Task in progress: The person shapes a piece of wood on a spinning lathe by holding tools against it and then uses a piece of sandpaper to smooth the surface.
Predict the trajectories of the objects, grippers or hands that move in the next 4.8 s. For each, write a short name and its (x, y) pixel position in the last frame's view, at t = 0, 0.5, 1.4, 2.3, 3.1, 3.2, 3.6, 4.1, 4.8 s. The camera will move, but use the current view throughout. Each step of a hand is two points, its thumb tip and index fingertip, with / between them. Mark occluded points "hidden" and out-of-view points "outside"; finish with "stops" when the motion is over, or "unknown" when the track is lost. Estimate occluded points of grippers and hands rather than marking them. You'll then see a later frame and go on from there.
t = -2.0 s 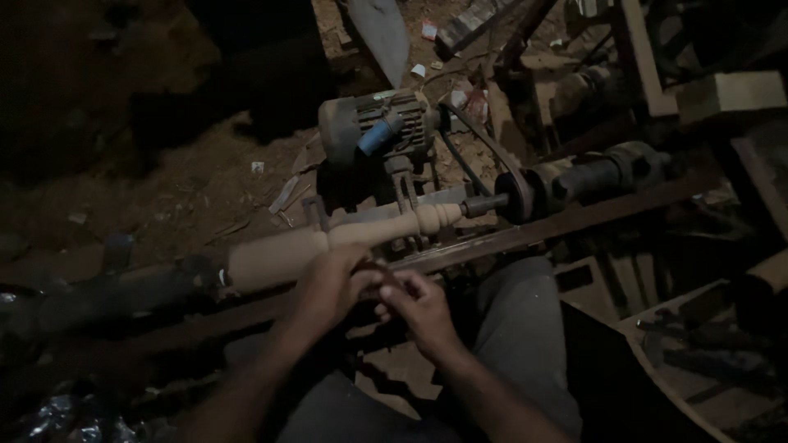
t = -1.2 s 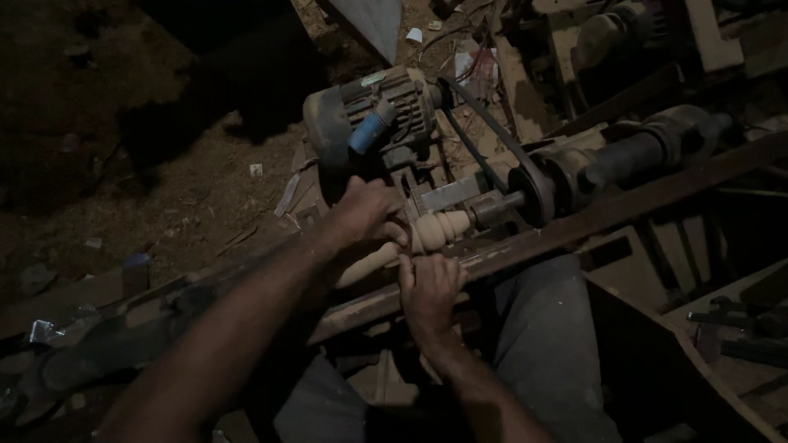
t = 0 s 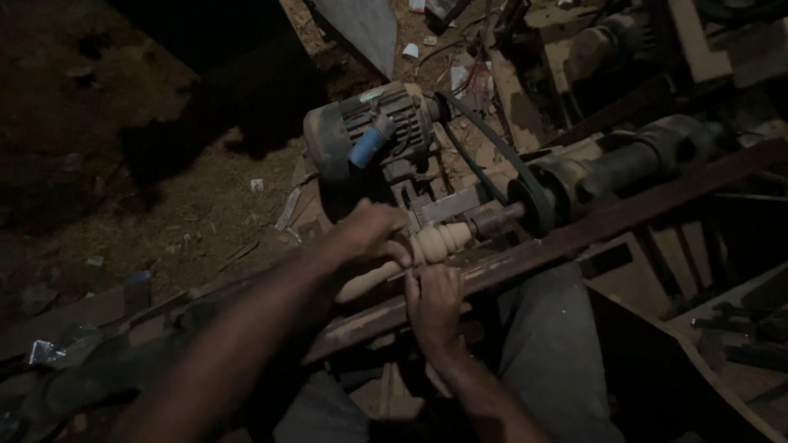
reddish-brown sandpaper strip: (410, 253) (429, 249) (428, 243) (424, 242) (424, 241) (428, 235) (426, 238) (431, 236) (415, 264)
left hand: (406, 262)/(394, 239) (404, 237)/(421, 220) (397, 231)/(410, 221) (414, 217)/(419, 217) (406, 192)/(405, 194) (418, 237)/(420, 210) (420, 234)/(418, 225) (432, 234)/(417, 216) (404, 257)/(418, 240)
right hand: (408, 272)/(417, 274) (438, 267)/(445, 259) (436, 266)/(444, 258) (437, 263)/(443, 257) (441, 263)/(447, 259) (441, 259)/(448, 256) (433, 260)/(439, 253) (441, 257)/(446, 248) (438, 278)/(436, 260)

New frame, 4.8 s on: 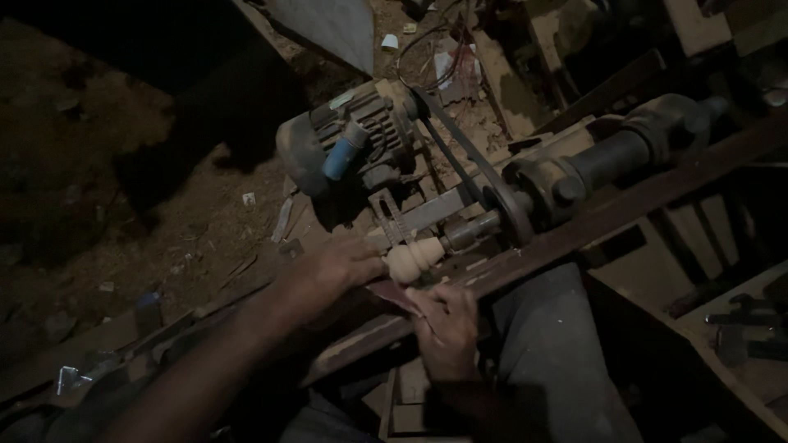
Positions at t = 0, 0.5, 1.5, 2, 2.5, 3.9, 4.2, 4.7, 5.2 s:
reddish-brown sandpaper strip: (392, 294) (398, 264) (410, 263) (390, 277) (406, 249) (404, 253) (379, 287) (392, 257) (393, 257)
left hand: (377, 290)/(389, 271) (380, 252)/(394, 244) (378, 235)/(389, 233) (364, 265)/(375, 257) (393, 240)/(393, 226) (388, 248)/(391, 229) (339, 271)/(359, 264) (362, 247)/(382, 237) (377, 222)/(380, 229)
right hand: (420, 302)/(414, 286) (420, 286)/(418, 271) (417, 281)/(423, 268) (414, 292)/(412, 278) (417, 275)/(426, 267) (418, 272)/(425, 273) (404, 299)/(405, 291) (409, 281)/(411, 272) (407, 285)/(411, 276)

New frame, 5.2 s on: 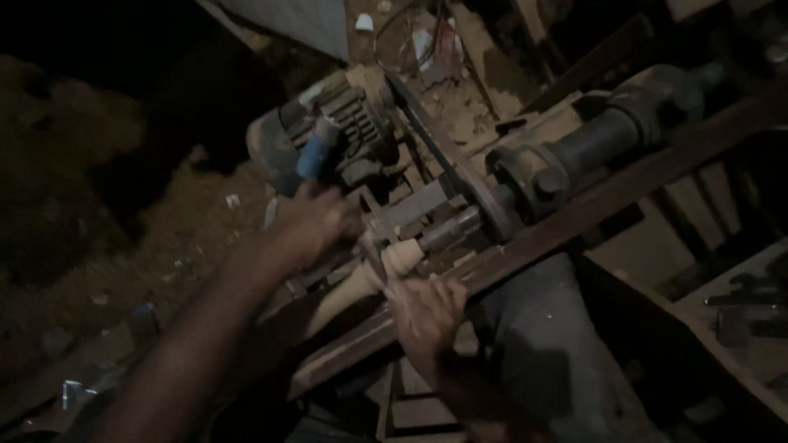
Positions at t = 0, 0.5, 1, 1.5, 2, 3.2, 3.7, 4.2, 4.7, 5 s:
reddish-brown sandpaper strip: (374, 260) (386, 249) (397, 239) (378, 252) (381, 250) (399, 240) (392, 240) (406, 234) (296, 339) (284, 395)
left hand: (355, 224)/(360, 230) (377, 247)/(368, 227) (384, 241)/(371, 221) (359, 233)/(369, 224) (356, 232)/(364, 231) (374, 231)/(385, 221) (376, 224)/(389, 215) (384, 223)/(397, 215) (273, 339)/(289, 319) (267, 400)/(268, 371)
right hand: (391, 289)/(394, 279) (394, 274)/(407, 272) (402, 265)/(414, 260) (394, 271)/(391, 256) (391, 275)/(393, 263) (415, 272)/(409, 250) (415, 271)/(406, 248) (419, 270)/(412, 245) (322, 376)/(321, 356) (302, 426)/(296, 397)

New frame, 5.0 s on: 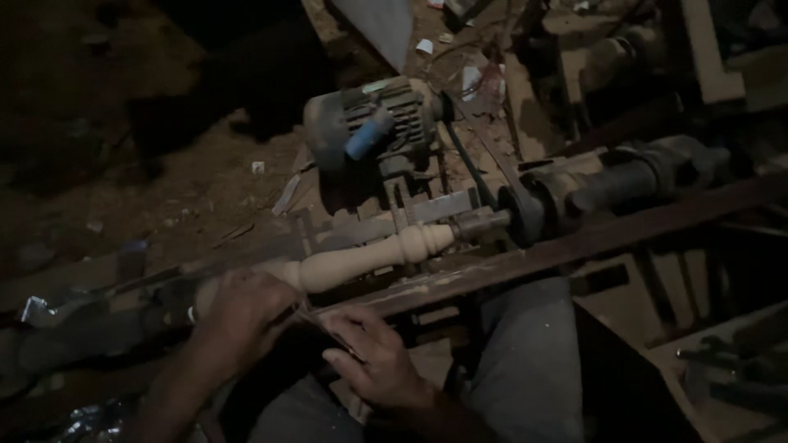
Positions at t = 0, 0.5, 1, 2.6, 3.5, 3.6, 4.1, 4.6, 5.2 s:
reddish-brown sandpaper strip: (313, 320) (366, 266) hidden hidden (372, 370) (383, 377) (352, 316) (338, 311) (335, 303)
left hand: (290, 322)/(301, 296) (197, 377)/(188, 358) (108, 374)/(100, 365) (99, 351)/(84, 346) (336, 387)/(332, 352) (381, 382)/(377, 371) (354, 335)/(346, 320) (345, 327)/(334, 316) (344, 321)/(328, 310)
right hand: (326, 351)/(328, 323) (385, 279)/(360, 249) (352, 289)/(347, 244) (364, 273)/(354, 241) (411, 359)/(403, 348) (404, 368)/(397, 359) (373, 307)/(345, 294) (351, 297)/(333, 267) (334, 292)/(319, 271)

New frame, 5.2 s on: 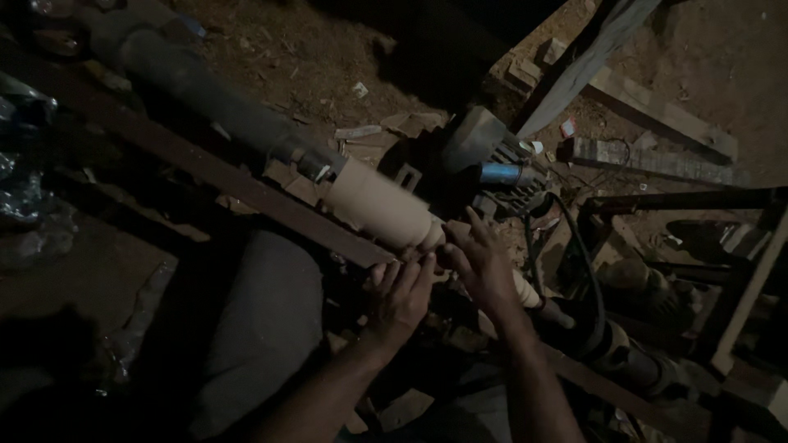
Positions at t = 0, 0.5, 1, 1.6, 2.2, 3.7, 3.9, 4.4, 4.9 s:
reddish-brown sandpaper strip: (437, 256) (459, 277) (449, 263) (432, 252) (437, 248) (435, 253) (436, 249) (444, 267) (438, 255)
left hand: (426, 273)/(429, 255) (442, 295)/(449, 277) (434, 290)/(438, 265) (421, 277)/(424, 255) (426, 272)/(421, 260) (432, 272)/(418, 276) (432, 270)/(420, 271) (442, 289)/(432, 291) (435, 278)/(422, 278)
right hand: (449, 248)/(446, 223) (484, 257)/(478, 248) (458, 250)/(460, 234) (439, 234)/(438, 221) (463, 236)/(448, 227) (447, 240)/(443, 227) (448, 241)/(442, 228) (467, 251)/(458, 234) (454, 260)/(454, 233)

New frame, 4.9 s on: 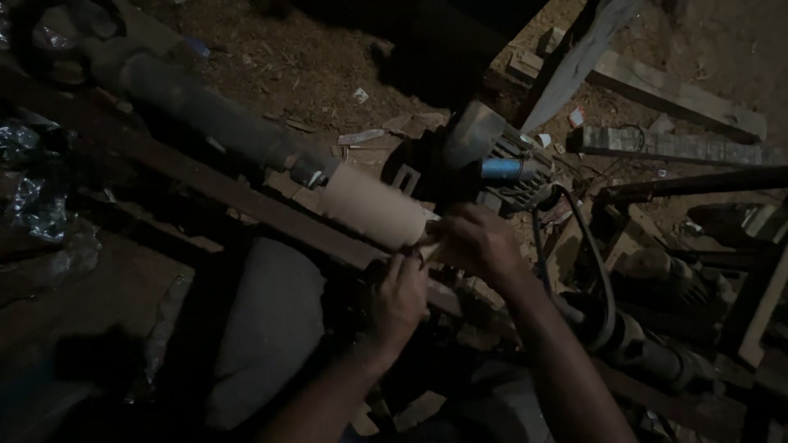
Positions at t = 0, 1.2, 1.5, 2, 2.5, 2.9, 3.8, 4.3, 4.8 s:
reddish-brown sandpaper strip: (427, 244) (447, 249) (449, 271) (437, 244) (442, 216) (405, 208) (423, 220) stops
left hand: (426, 267)/(414, 267) (439, 269)/(427, 269) (425, 297)/(416, 306) (410, 222)/(427, 199) (432, 192)/(440, 202) (409, 183)/(411, 188) (425, 195)/(424, 199) stops
right hand: (444, 247)/(442, 221) (465, 247)/(457, 228) (469, 291)/(476, 262) (449, 258)/(454, 251) (436, 243)/(449, 220) (402, 236)/(416, 205) (419, 239)/(445, 218) stops

